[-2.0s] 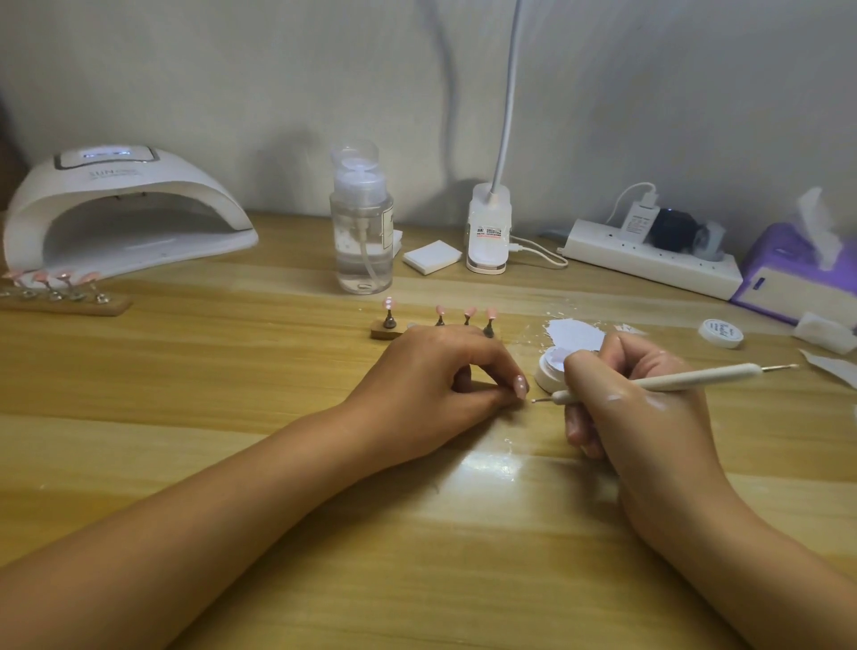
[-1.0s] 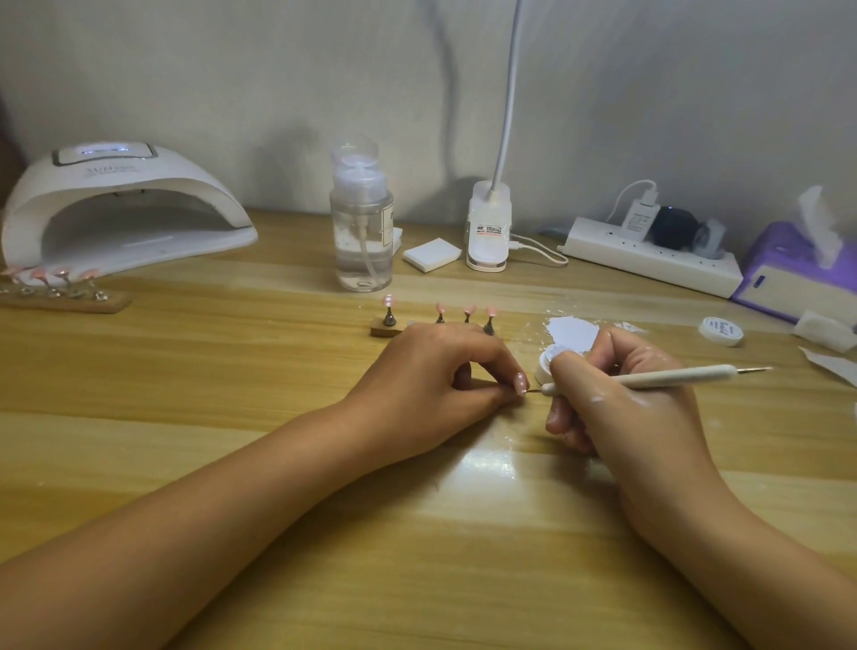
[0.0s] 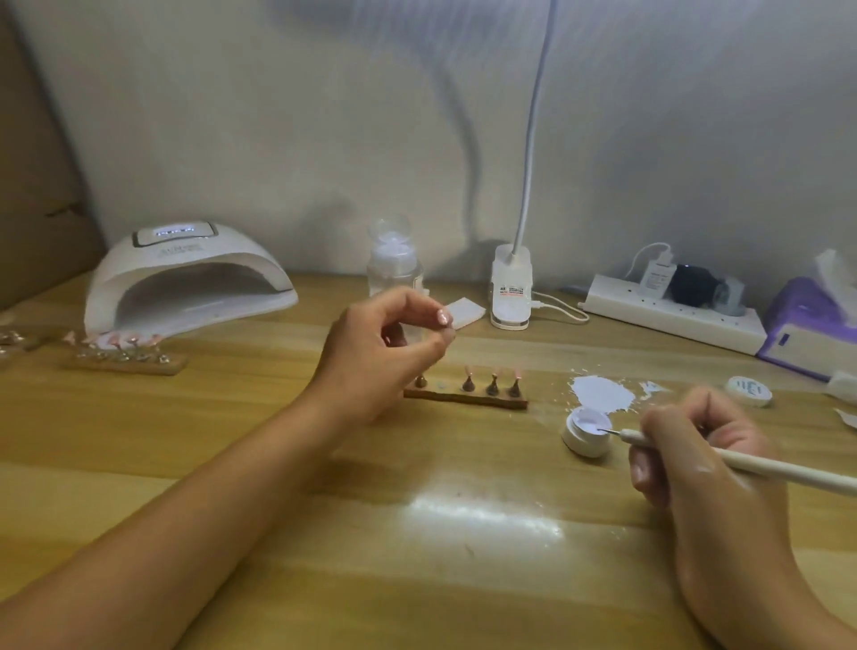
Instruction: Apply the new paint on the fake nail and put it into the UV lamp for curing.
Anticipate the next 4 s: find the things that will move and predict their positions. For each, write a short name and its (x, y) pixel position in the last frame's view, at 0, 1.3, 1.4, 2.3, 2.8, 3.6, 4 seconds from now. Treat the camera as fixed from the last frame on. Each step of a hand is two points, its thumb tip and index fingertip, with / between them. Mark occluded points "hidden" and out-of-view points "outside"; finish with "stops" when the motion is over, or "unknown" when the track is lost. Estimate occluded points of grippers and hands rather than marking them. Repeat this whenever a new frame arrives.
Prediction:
white double-ended dotting tool: (745, 462) (735, 470) (735, 470) (724, 464) (727, 463) (683, 423) (690, 425)
pink fake nail on metal stand: (443, 320) (447, 377) (446, 379) (443, 380) stops
pink fake nail on metal stand: (469, 379) (469, 379) (470, 381) (466, 382) (462, 378) (550, 441) (543, 438)
left hand: (451, 334)/(448, 326) (450, 389)/(443, 349) (449, 389)/(446, 348) (444, 395)/(451, 378) (475, 385)/(467, 372) (545, 450)/(553, 444) (542, 443)/(543, 440)
right hand: (635, 415)/(676, 454) (619, 417)/(659, 467) (620, 417)/(658, 467) (622, 417)/(657, 461) (626, 391)/(649, 433) (620, 406)/(649, 428) (627, 389)/(653, 424)

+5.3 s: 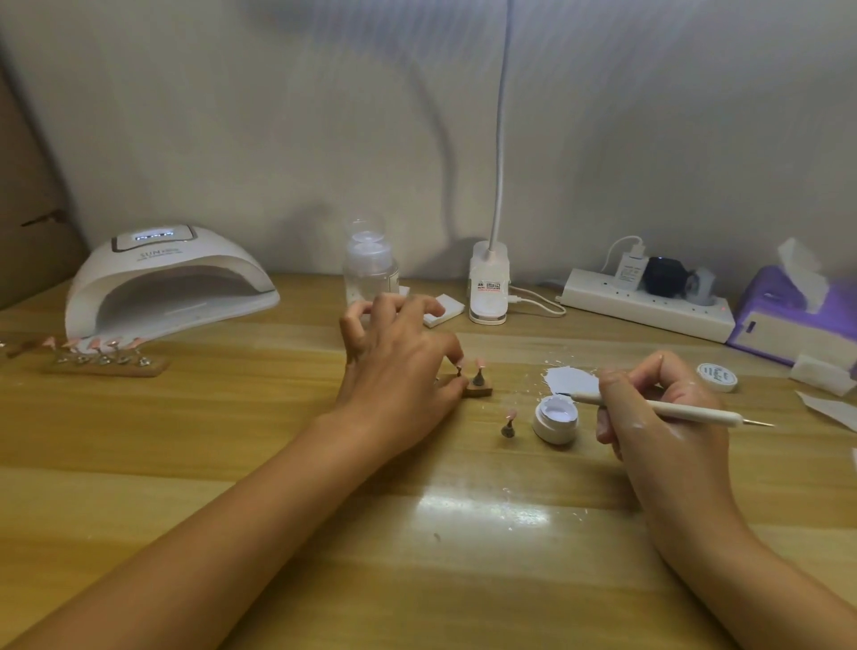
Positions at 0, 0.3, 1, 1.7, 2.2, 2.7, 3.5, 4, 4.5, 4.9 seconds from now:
white double-ended dotting tool: (663, 409) (662, 408) (661, 406) (640, 409) (634, 407) (635, 408) (668, 404) (647, 428) (627, 429) (628, 428)
pink fake nail on metal stand: (459, 370) (470, 386) (499, 428) (501, 429) (507, 428) (516, 431) (516, 431) (516, 435) stops
left hand: (478, 369)/(462, 362) (474, 370)/(467, 373) (509, 438)/(508, 433) (508, 445)/(506, 435) (522, 445)/(514, 436) (523, 444)/(526, 433) (511, 442)/(521, 439) (511, 444)/(519, 442) (508, 446)/(510, 443) (508, 444)/(508, 442)
right hand: (603, 369)/(623, 402) (605, 366)/(623, 400) (608, 355)/(624, 393) (581, 381)/(607, 408) (578, 387)/(604, 411) (578, 389)/(604, 412) (615, 353)/(628, 382) (548, 406)/(580, 420) (535, 414)/(561, 429) (532, 412)/(568, 430)

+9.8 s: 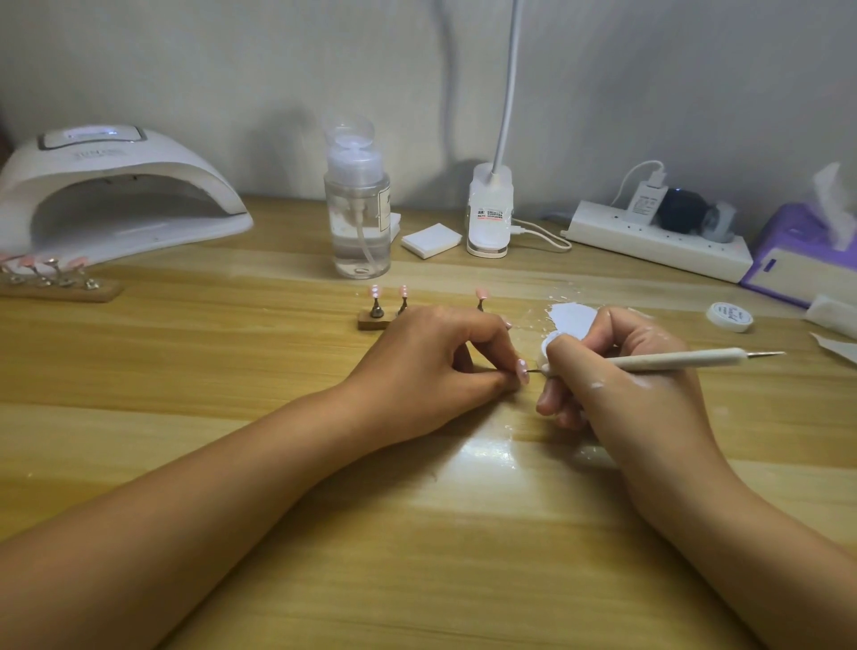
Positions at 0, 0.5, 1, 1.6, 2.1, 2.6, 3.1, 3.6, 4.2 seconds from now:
white double-ended dotting tool: (655, 362) (703, 360) (658, 369) (656, 368) (655, 368) (655, 369) (660, 378) (653, 375) (654, 373)
right hand: (543, 349)/(579, 369) (602, 279)/(642, 311) (548, 357)/(589, 379) (543, 357)/(588, 376) (550, 358)/(583, 377) (546, 358)/(590, 373) (552, 314)/(587, 336) (550, 361)/(589, 382) (549, 352)/(589, 376)

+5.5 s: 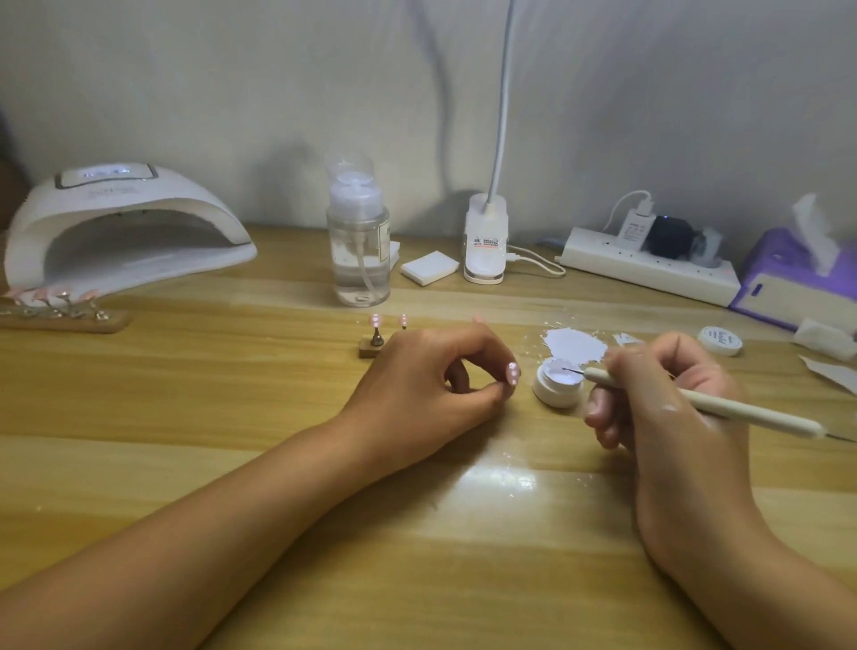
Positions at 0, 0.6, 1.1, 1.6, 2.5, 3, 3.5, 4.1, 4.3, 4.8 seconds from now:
white double-ended dotting tool: (704, 402) (682, 400) (675, 401) (680, 399) (679, 400) (696, 396) (688, 396) stops
pink fake nail on metal stand: (503, 359) (503, 359) (503, 359) (503, 359) (516, 363) (515, 370) (504, 374) stops
pink fake nail on metal stand: (512, 374) (432, 316) (424, 325) stops
pink fake nail on metal stand: (478, 322) (478, 322) (478, 322) (478, 322) (478, 322) (478, 322) (478, 322) (482, 331) (485, 338) (456, 385)
left hand: (504, 385)/(516, 382) (441, 321)/(432, 321) (441, 335)/(426, 333) (459, 339)/(452, 284) (536, 362)/(519, 348) (514, 375)/(511, 369) (537, 385)/(508, 372) (503, 331)/(489, 324) (505, 327)/(491, 327) (468, 389)/(474, 401)
right hand: (608, 350)/(644, 377) (588, 352)/(618, 385) (580, 354)/(608, 384) (587, 343)/(614, 376) (598, 316)/(607, 349) (620, 314)/(626, 350) (607, 318)/(620, 353) stops

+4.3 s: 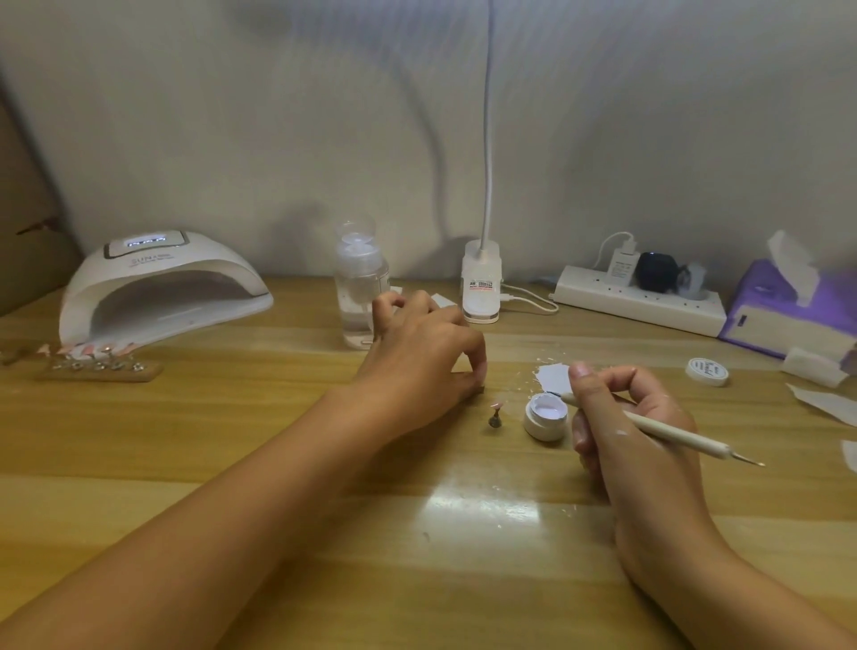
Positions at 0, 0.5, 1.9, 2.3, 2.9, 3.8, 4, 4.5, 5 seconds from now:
white double-ended dotting tool: (651, 426) (652, 426) (652, 422) (629, 383) (611, 388) (614, 403) (614, 398) (604, 413) (632, 418)
pink fake nail on metal stand: (495, 415) (495, 415) (512, 374) stops
pink fake nail on metal stand: (477, 375) (449, 421) hidden hidden (496, 418) (495, 419) (494, 414) (497, 422) (496, 422)
left hand: (494, 365)/(482, 365) (459, 425)/(464, 436) (513, 368)/(493, 345) (472, 401)/(489, 389) (497, 427)/(511, 412) (494, 432)/(501, 429) (493, 432)/(499, 423) (495, 430)/(502, 429) (494, 431)/(498, 430)
right hand: (578, 359)/(588, 390) (580, 359)/(590, 393) (580, 358)/(593, 389) (579, 351)/(587, 384) (564, 365)/(583, 399) (566, 360)/(557, 368) (570, 363)/(555, 381) (564, 368)/(547, 366) (575, 391)/(595, 402)

